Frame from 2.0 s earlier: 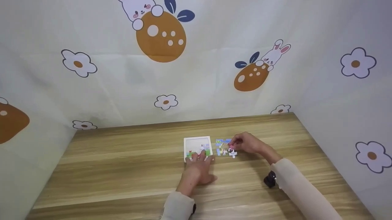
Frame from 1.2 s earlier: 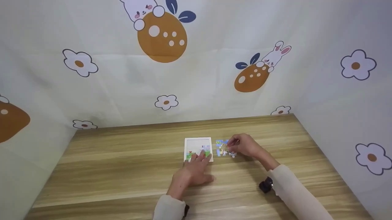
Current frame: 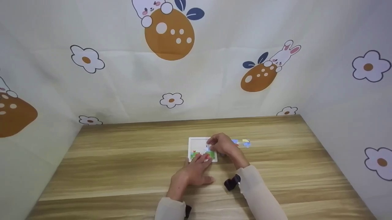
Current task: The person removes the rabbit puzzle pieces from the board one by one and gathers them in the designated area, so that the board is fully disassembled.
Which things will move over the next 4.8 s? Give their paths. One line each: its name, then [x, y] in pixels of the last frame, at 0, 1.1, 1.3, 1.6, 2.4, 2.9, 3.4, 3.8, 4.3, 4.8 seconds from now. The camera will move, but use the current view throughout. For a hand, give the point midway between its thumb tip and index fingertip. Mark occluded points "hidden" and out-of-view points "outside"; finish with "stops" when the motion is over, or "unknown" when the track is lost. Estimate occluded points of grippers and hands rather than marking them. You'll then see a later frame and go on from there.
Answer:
light blue and green puzzle piece: [209, 148] [209, 148] [208, 148] [208, 148] [220, 138] [235, 143] [247, 151] stops
right hand: [207, 148] [207, 149] [206, 147] [207, 146] [220, 136] [235, 143] [246, 150] [246, 151] [245, 149] [232, 147]

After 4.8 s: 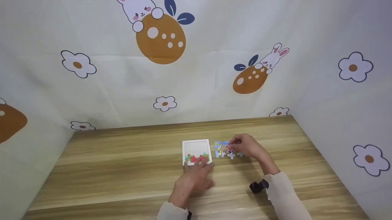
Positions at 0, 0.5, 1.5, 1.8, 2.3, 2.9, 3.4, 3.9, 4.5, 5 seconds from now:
green corner puzzle piece with orange tab: [188, 158] [188, 158] [188, 158] [188, 159] [188, 159] [189, 154] [207, 152] [220, 161] [221, 164] [221, 164]
right hand: [226, 148] [209, 150] [189, 153] [188, 155] [188, 155] [188, 151] [205, 148] [218, 156] [219, 164] [218, 164]

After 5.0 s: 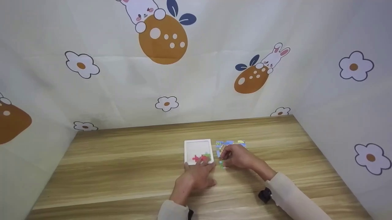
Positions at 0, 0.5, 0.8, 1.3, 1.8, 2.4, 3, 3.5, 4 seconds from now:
red puzzle piece: [198, 158] [198, 158] [198, 158] [198, 158] [198, 158] [198, 158] [198, 157] [201, 153] [218, 155]
right hand: [220, 164] [217, 153] [208, 151] [197, 153] [198, 158] [198, 158] [198, 158] [201, 153] [219, 153]

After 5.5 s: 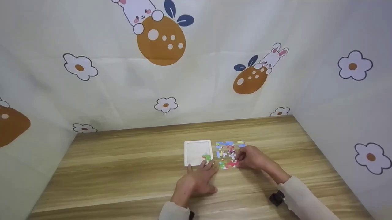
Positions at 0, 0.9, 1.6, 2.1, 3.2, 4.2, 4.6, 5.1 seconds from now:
green corner puzzle piece with red edge: [207, 158] [207, 158] [207, 158] [206, 158] [206, 157] [210, 153] [235, 144] [248, 156]
left hand: [216, 180] [204, 165] [188, 161] stops
right hand: [235, 164] [221, 157] [204, 154] [203, 158] [204, 158] [210, 150] [234, 142] [245, 152]

